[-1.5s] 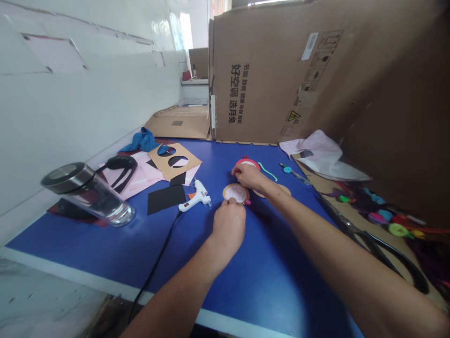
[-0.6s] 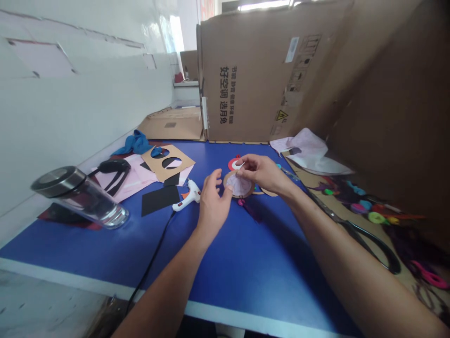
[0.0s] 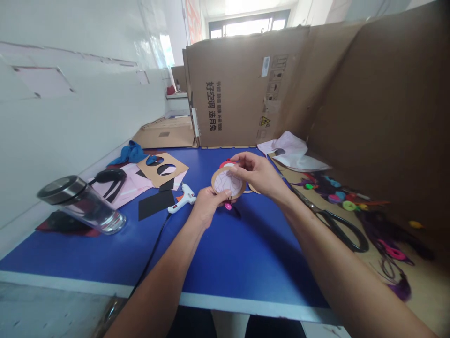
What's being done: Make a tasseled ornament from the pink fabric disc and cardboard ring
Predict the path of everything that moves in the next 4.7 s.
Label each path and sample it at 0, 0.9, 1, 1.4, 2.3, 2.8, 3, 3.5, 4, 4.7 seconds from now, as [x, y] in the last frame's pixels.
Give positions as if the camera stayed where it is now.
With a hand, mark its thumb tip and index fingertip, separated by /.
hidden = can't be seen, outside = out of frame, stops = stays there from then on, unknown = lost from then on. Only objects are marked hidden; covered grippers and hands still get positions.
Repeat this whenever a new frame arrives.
pink fabric and cardboard disc ornament with tassel: [227, 183] [229, 181] [229, 181] [232, 181] [230, 180] [227, 180] [223, 178] [233, 186] [248, 200] [231, 203]
left hand: [235, 190]/[233, 190] [229, 185]/[229, 186] [230, 185]/[230, 186] [229, 184]/[231, 187] [232, 186]/[231, 185] [231, 188]/[230, 185] [229, 186]/[227, 183] [236, 193]/[235, 190] [221, 176]/[226, 187] [216, 180]/[216, 182]
right hand: [231, 169]/[232, 163] [232, 186]/[233, 178] [231, 187]/[232, 178] [232, 189]/[234, 176] [232, 189]/[235, 176] [236, 183]/[235, 177] [236, 180]/[234, 177] [241, 179]/[240, 180] [251, 189]/[249, 189] [232, 198]/[238, 198]

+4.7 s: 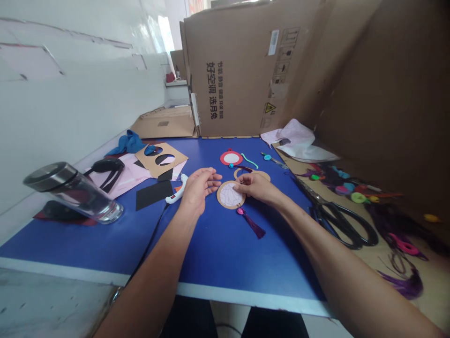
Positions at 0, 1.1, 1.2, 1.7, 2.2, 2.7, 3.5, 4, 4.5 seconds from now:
white hot glue gun: [180, 191] [180, 191] [180, 191] [180, 191] [180, 191] [185, 188] [242, 179] [275, 197] [281, 207]
left hand: [215, 169]/[215, 172] [224, 198]/[231, 193] [223, 199]/[231, 194] [222, 199]/[228, 194] [197, 192]/[197, 188] [175, 199]/[175, 202] [229, 203]/[231, 203] [223, 207]/[229, 203] [229, 206]/[230, 204]
right hand: [232, 188]/[238, 189] [231, 205]/[246, 201] [231, 206]/[246, 202] [241, 206]/[246, 206] [244, 189]/[249, 190] [241, 191]/[243, 193] [227, 185]/[224, 193] [263, 204]/[261, 215] [271, 217]/[268, 228]

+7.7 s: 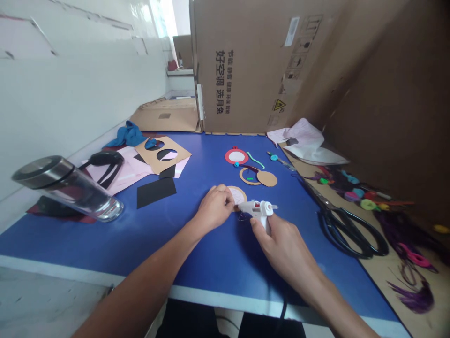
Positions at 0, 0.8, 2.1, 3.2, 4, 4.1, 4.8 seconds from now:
right hand: [255, 218]/[263, 234] [254, 220]/[258, 231] [259, 224]/[259, 227] [260, 226]/[261, 227] [258, 227]/[258, 228] [258, 227]/[258, 229] [260, 230]/[262, 236]

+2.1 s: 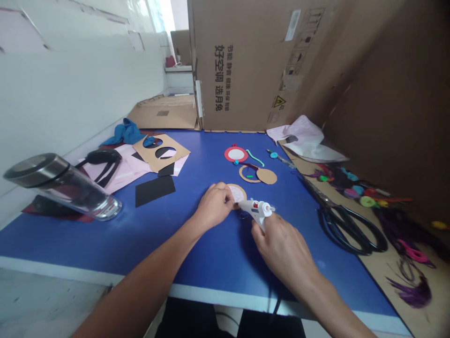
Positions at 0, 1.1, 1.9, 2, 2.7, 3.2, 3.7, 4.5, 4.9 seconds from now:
white hot glue gun: [257, 211] [257, 212] [255, 213] [255, 213] [261, 218] [287, 228] [295, 229] [297, 230] [297, 232]
left hand: [229, 199]/[232, 205] [230, 199]/[233, 206] [230, 201]/[233, 207] [230, 201]/[232, 207] [229, 200]/[233, 206] [226, 200]/[237, 204] [218, 205]/[241, 207] [237, 218]/[244, 202] [227, 218]/[233, 202]
right hand: [259, 222]/[258, 225] [260, 224]/[260, 225] [258, 224]/[258, 226] [258, 225]/[257, 226] [260, 228]/[262, 234] [277, 236]/[284, 253] [282, 235]/[288, 250] [284, 235]/[284, 246] [284, 236]/[284, 245]

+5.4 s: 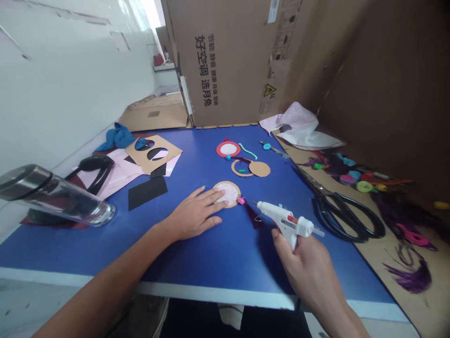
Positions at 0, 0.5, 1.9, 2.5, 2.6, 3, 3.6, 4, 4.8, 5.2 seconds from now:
white hot glue gun: [288, 223] [288, 223] [288, 224] [288, 225] [286, 223] [288, 224] [247, 199] [197, 187] [178, 181] [179, 183]
left hand: [220, 220]/[229, 204] [224, 220]/[232, 197] [231, 220]/[240, 199] [227, 223]/[236, 197] unknown
right hand: [274, 229]/[276, 240] [275, 230]/[275, 237] [275, 229]/[275, 235] [275, 230]/[276, 239] [276, 230]/[276, 239] [274, 229]/[276, 241] [232, 204]/[230, 217] [180, 189]/[183, 197] [235, 174]/[232, 175] [238, 180]/[235, 180]

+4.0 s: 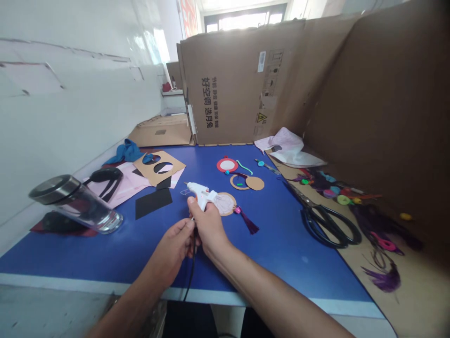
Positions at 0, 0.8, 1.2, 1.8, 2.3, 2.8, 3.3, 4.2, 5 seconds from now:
pink fabric and cardboard disc ornament with tassel: [224, 204] [224, 204] [224, 204] [223, 204] [224, 205] [226, 206] [226, 206] [232, 182] [231, 170]
white hot glue gun: [202, 197] [184, 192] stops
left hand: [197, 220]/[197, 233] [180, 205]/[173, 210] [177, 206]/[172, 209] [221, 220]/[226, 215] [217, 223]/[225, 217] [217, 224]/[228, 215] [217, 225]/[230, 214] [218, 187]/[211, 172] [225, 173]/[224, 179]
right hand: [188, 198]/[189, 206] [234, 187]/[232, 188] [237, 193]/[234, 192] [232, 194]/[230, 195] [230, 194]/[230, 193] [233, 192]/[234, 196] [233, 186]/[229, 185] [239, 176]/[238, 170] [236, 173]/[237, 167]

